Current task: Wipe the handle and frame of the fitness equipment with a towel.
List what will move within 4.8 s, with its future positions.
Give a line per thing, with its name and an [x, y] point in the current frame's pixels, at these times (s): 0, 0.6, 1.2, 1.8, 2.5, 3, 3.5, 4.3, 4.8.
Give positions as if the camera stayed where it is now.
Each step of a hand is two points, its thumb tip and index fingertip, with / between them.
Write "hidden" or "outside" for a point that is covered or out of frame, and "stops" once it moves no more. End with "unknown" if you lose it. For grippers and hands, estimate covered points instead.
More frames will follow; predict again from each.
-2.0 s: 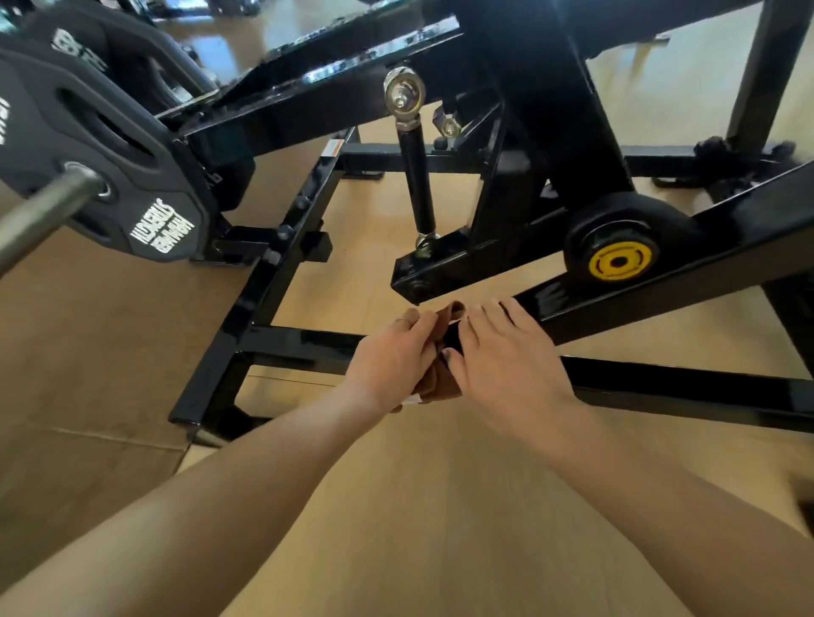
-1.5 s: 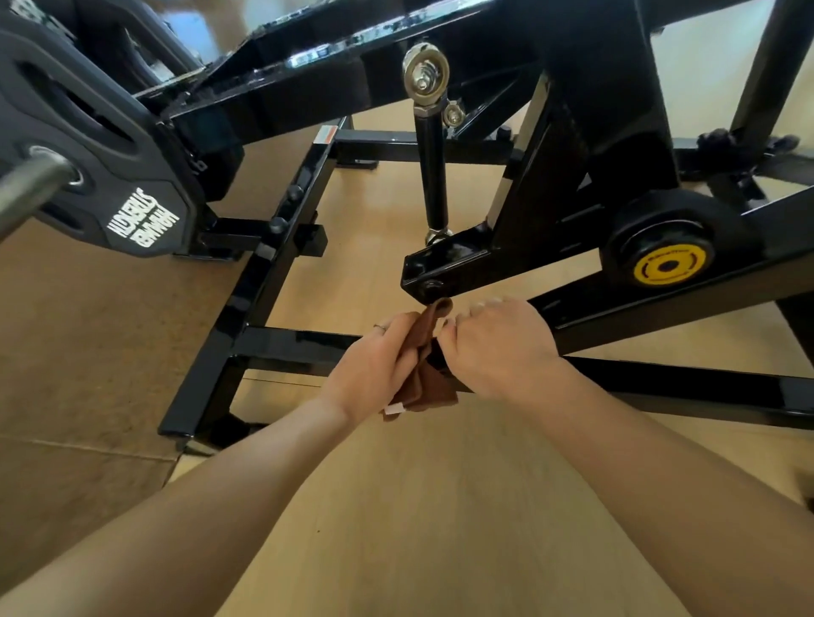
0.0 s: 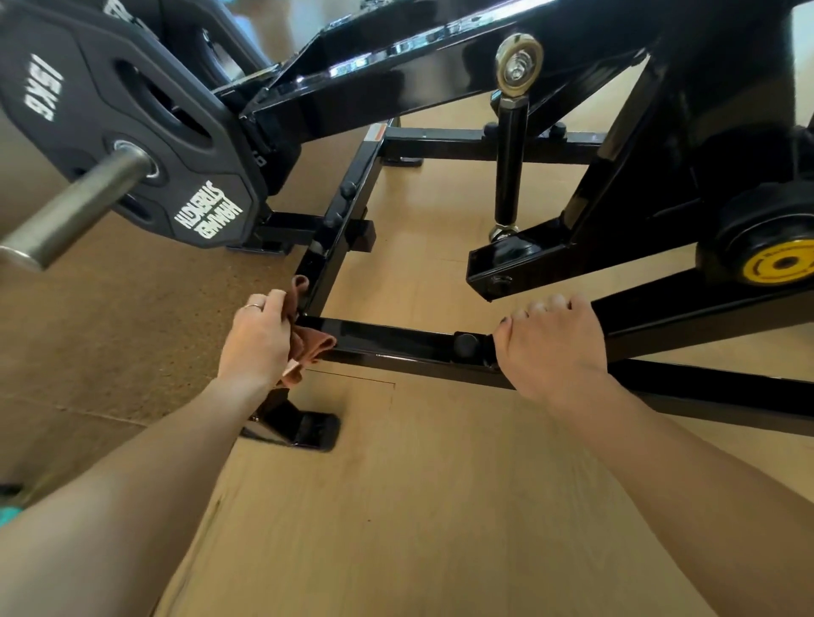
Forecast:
brown towel: [300, 341] [280, 356] [451, 335] [582, 211] [565, 246] [630, 117] [647, 121] [686, 135] [629, 218]
left hand: [293, 312]/[293, 306] [265, 331]/[261, 320] [463, 324]/[460, 313] [578, 170]/[581, 170] [558, 198]/[562, 190] [597, 12]/outside [594, 27]/[630, 2] [661, 83]/[671, 46] [612, 201]/[609, 153]
right hand: [504, 311]/[531, 339] [502, 313]/[532, 338] [502, 312]/[528, 344] [628, 246]/[615, 231] [742, 165]/[794, 75] [746, 170]/[792, 76] [753, 165]/[788, 75] outside/[783, 124] outside/[793, 115]

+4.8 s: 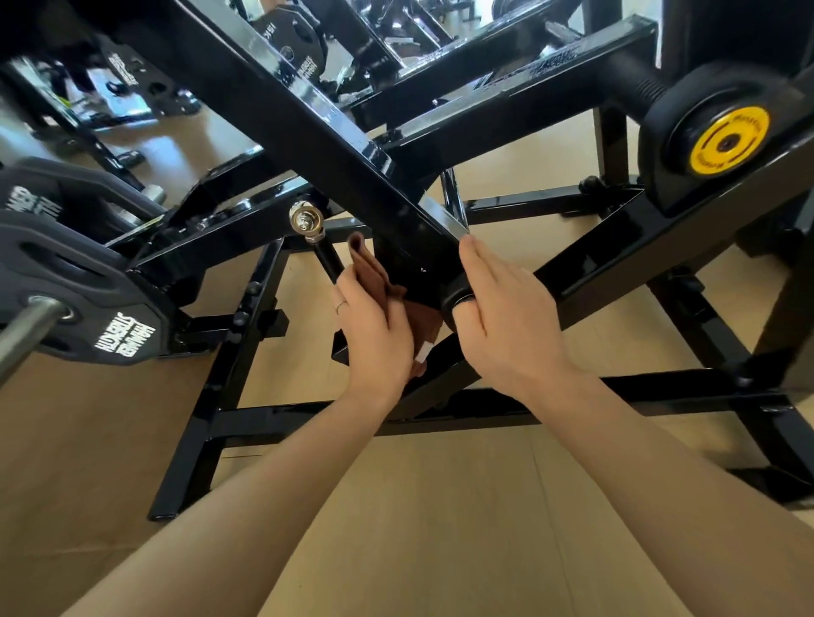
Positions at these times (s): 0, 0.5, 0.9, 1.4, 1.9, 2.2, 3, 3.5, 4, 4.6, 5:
brown towel: [401, 303] [430, 305] [361, 352] [376, 347] [395, 374] [434, 328] hidden hidden hidden outside outside
left hand: [388, 294]/[373, 266] [440, 325]/[425, 281] [366, 381]/[345, 324] [384, 359]/[360, 299] [420, 333]/[404, 291] [475, 273]/[461, 247] unknown
right hand: [461, 292]/[461, 232] [459, 288]/[462, 242] [456, 290]/[460, 242] [455, 290]/[460, 243] [465, 284]/[462, 238] [474, 246]/[455, 268] unknown

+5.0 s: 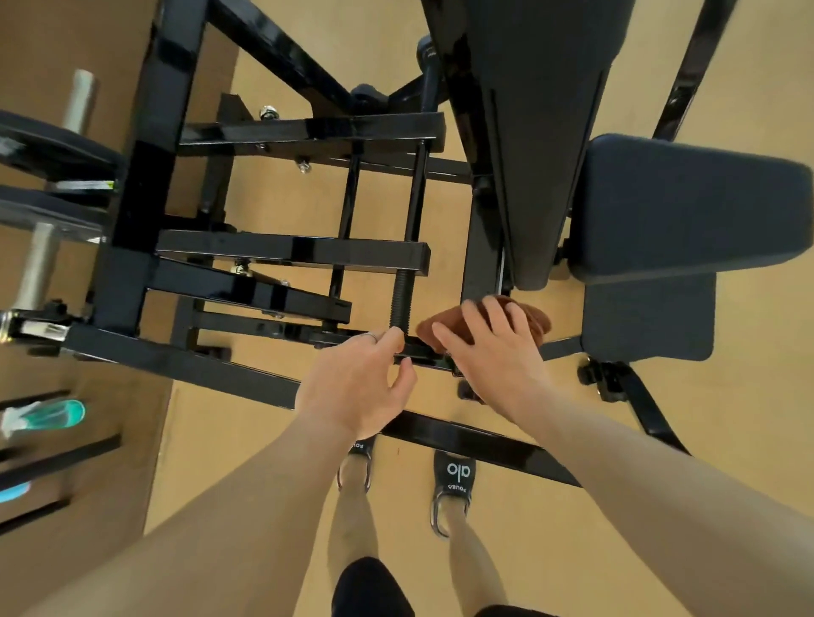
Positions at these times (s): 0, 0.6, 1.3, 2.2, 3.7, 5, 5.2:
brown towel: [483, 324] [479, 283] [477, 230] [468, 300] [476, 273] [472, 327] [475, 333]
left hand: [412, 356]/[403, 353] [404, 357]/[395, 361] stops
right hand: [468, 370]/[445, 322] [458, 319]/[447, 290] [447, 249]/[437, 217] [455, 338]/[441, 305] [460, 304]/[436, 269] [469, 327]/[491, 300] [480, 323]/[508, 307]

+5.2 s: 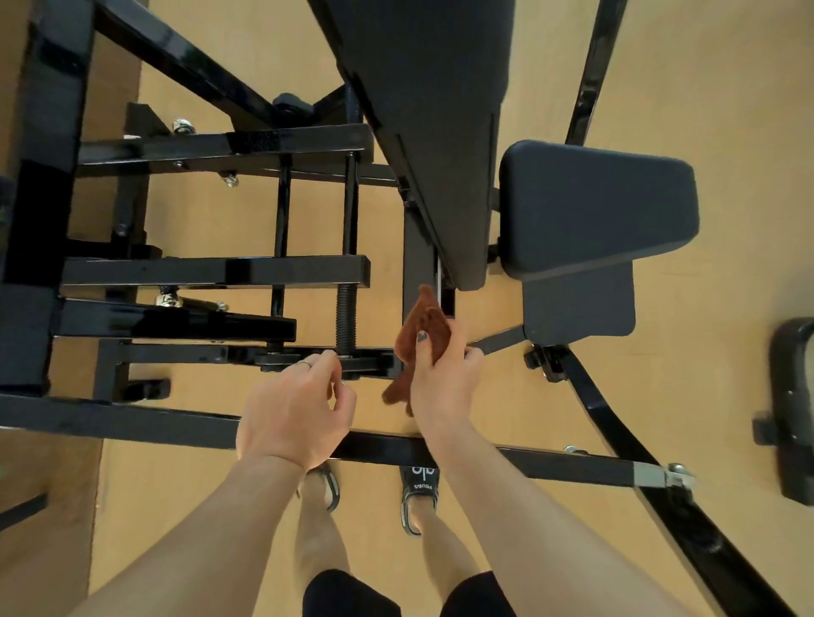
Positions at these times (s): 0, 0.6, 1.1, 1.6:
right hand: [423, 334]/[449, 315] [433, 327]/[448, 321] [424, 321]/[440, 317] [465, 330]/[471, 342]

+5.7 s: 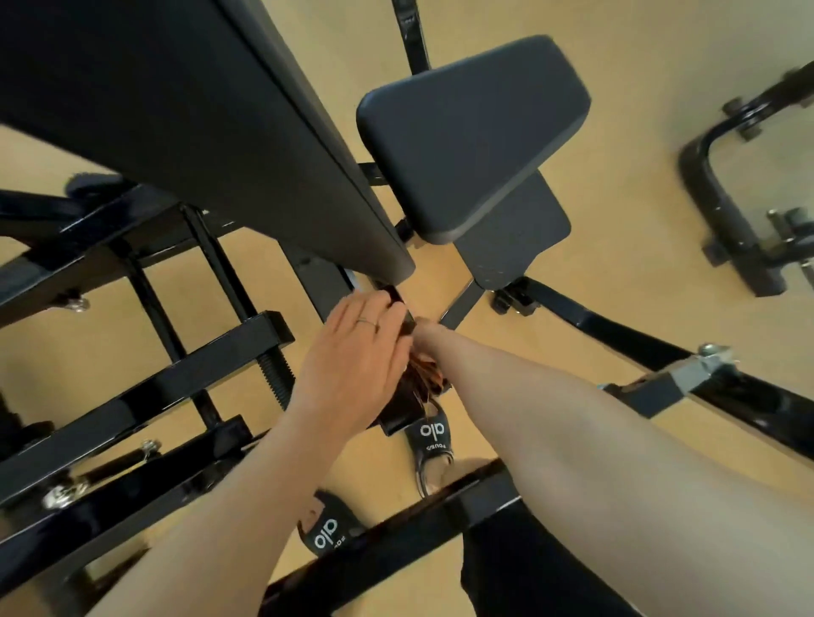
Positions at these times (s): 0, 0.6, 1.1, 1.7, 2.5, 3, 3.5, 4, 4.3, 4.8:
brown towel: [425, 371] [152, 480] outside outside outside outside outside outside outside outside
left hand: [397, 332]/[390, 315] [21, 614]/[35, 556] outside outside outside outside outside outside outside outside
right hand: [394, 337]/[410, 337] [145, 459]/[159, 391] outside outside outside outside outside outside outside outside

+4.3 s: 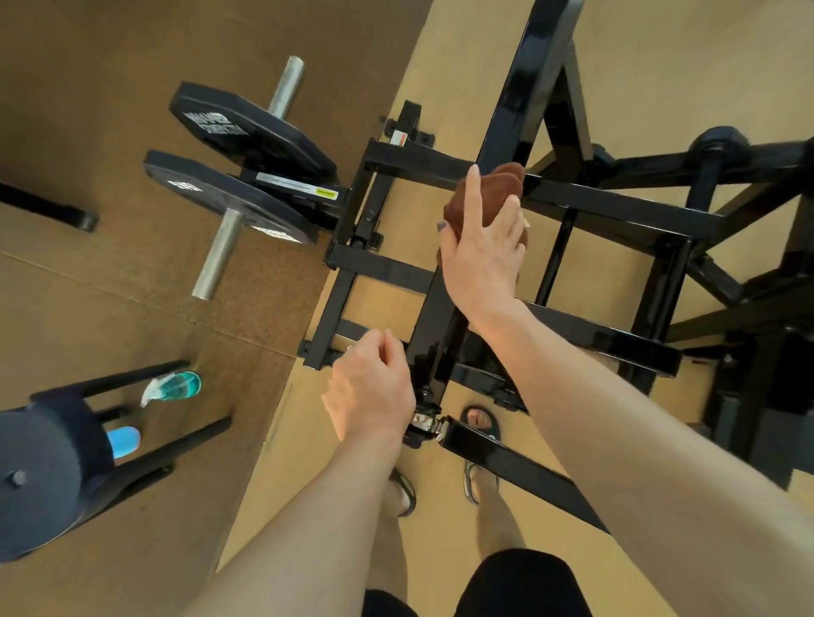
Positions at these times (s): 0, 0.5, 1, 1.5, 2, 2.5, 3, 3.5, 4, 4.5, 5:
brown towel: [486, 210] [458, 294] [503, 171] [472, 242] [462, 258] [514, 128] [553, 49] [557, 32] [543, 72] [574, 5] [539, 66]
left hand: [383, 330]/[393, 367] [378, 331]/[388, 367] [372, 335]/[388, 368] [374, 333]/[390, 365] [382, 333]/[391, 372] [468, 199]/[456, 213] [481, 177]/[477, 206] [475, 183]/[478, 206] [472, 184]/[476, 205] stops
right hand: [444, 227]/[472, 178] [413, 346]/[403, 340] [451, 205]/[453, 214] [441, 281]/[431, 281] [420, 296]/[418, 282] [472, 153]/[469, 151] [504, 73]/[500, 71] [512, 51]/[507, 67] [491, 99]/[487, 103] [515, 12]/[523, 17] [503, 76]/[499, 72]

